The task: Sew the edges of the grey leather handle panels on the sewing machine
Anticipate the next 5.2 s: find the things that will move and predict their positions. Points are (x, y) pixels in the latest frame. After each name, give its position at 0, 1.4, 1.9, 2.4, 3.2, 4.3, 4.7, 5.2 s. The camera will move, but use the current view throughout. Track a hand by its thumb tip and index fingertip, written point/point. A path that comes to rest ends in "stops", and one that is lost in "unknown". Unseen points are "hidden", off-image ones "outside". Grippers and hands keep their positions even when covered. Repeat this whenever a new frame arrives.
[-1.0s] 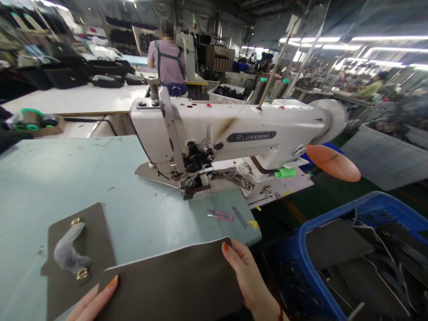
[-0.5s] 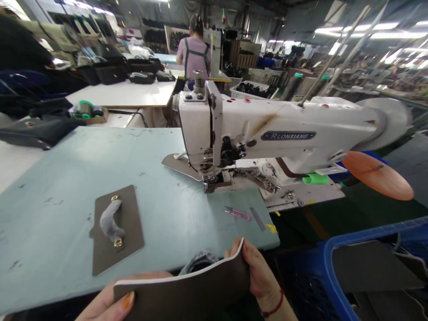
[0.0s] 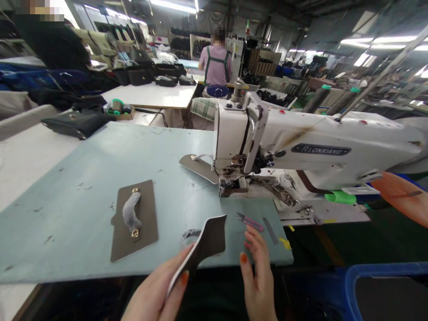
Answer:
grey leather panel with wrapped handle: (201, 250) hidden (213, 293) (216, 275) (188, 250) (200, 254) (196, 246) (190, 246)

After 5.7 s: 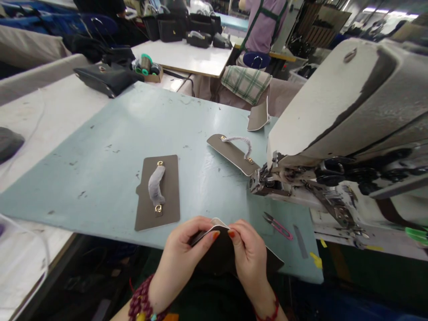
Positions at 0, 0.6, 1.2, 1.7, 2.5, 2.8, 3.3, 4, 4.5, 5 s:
grey leather panel with wrapped handle: (221, 250) (220, 250) (222, 252) (226, 249) (232, 274) (229, 281) (230, 275) (224, 245) (221, 230) (224, 186)
left hand: (215, 233)/(217, 234) (216, 231)/(220, 229) (213, 233)/(219, 235) (218, 235)/(223, 230) (200, 210)/(223, 225) (217, 228)/(214, 241) (215, 233)/(211, 238) unknown
right hand: (231, 230)/(224, 239) (231, 231)/(224, 238) (225, 233)/(218, 232) (226, 228)/(223, 242) (232, 234)/(239, 252) (226, 238)/(225, 240) (223, 237)/(223, 248) (270, 233)/(258, 238) (239, 249)/(230, 246) (245, 224)/(237, 230)

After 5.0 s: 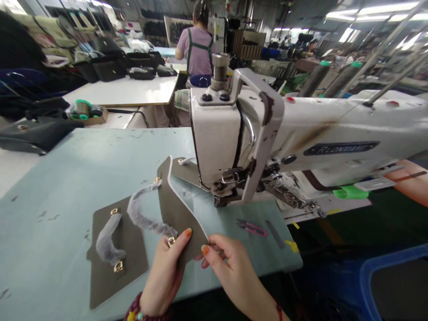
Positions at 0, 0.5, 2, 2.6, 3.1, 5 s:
grey leather panel with wrapped handle: (175, 214) (194, 205) (201, 193) (202, 201) (190, 195) (183, 219)
grey leather panel with wrapped handle: (189, 170) (189, 170) (189, 170) hidden hidden (130, 166)
pink thread snips: (252, 228) (252, 228) (252, 228) (252, 228) (252, 228) (199, 201)
left hand: (192, 231)/(192, 231) (207, 195)/(208, 194) (209, 200)/(207, 208) (208, 197)/(205, 201) (207, 194)/(204, 209) (116, 160)/(119, 154)
right hand: (202, 246)/(198, 254) (212, 208)/(211, 224) (215, 203)/(210, 219) (212, 199)/(204, 214) (211, 201)/(206, 215) (201, 207)/(203, 206)

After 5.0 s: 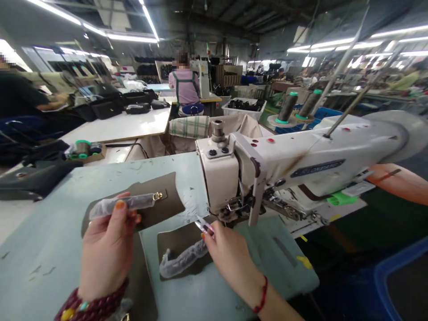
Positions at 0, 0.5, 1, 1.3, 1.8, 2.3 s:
pink thread snips: (206, 228) (264, 263) (269, 250) stops
right hand: (209, 234)/(210, 233) (258, 262)/(254, 268) (233, 245)/(226, 243) (225, 240)/(220, 252) (226, 235)/(225, 253) (231, 233)/(223, 248)

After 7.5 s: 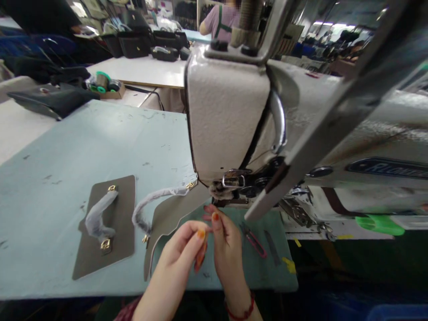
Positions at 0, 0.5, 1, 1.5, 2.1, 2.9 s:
grey leather panel with wrapped handle: (171, 218) (173, 211) (173, 241) (212, 242) (198, 265) (199, 248)
right hand: (214, 212)/(205, 208) (201, 196)/(193, 202) (204, 202)/(202, 217) (213, 206)/(216, 224) (210, 241)/(204, 257) (212, 220)/(212, 240)

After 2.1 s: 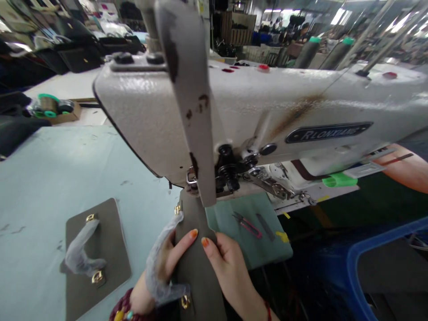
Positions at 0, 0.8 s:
grey leather panel with wrapped handle: (197, 263) (194, 247)
left hand: (195, 227)/(198, 215) (192, 209)/(196, 204)
right hand: (203, 237)/(202, 254) (201, 218)/(206, 236)

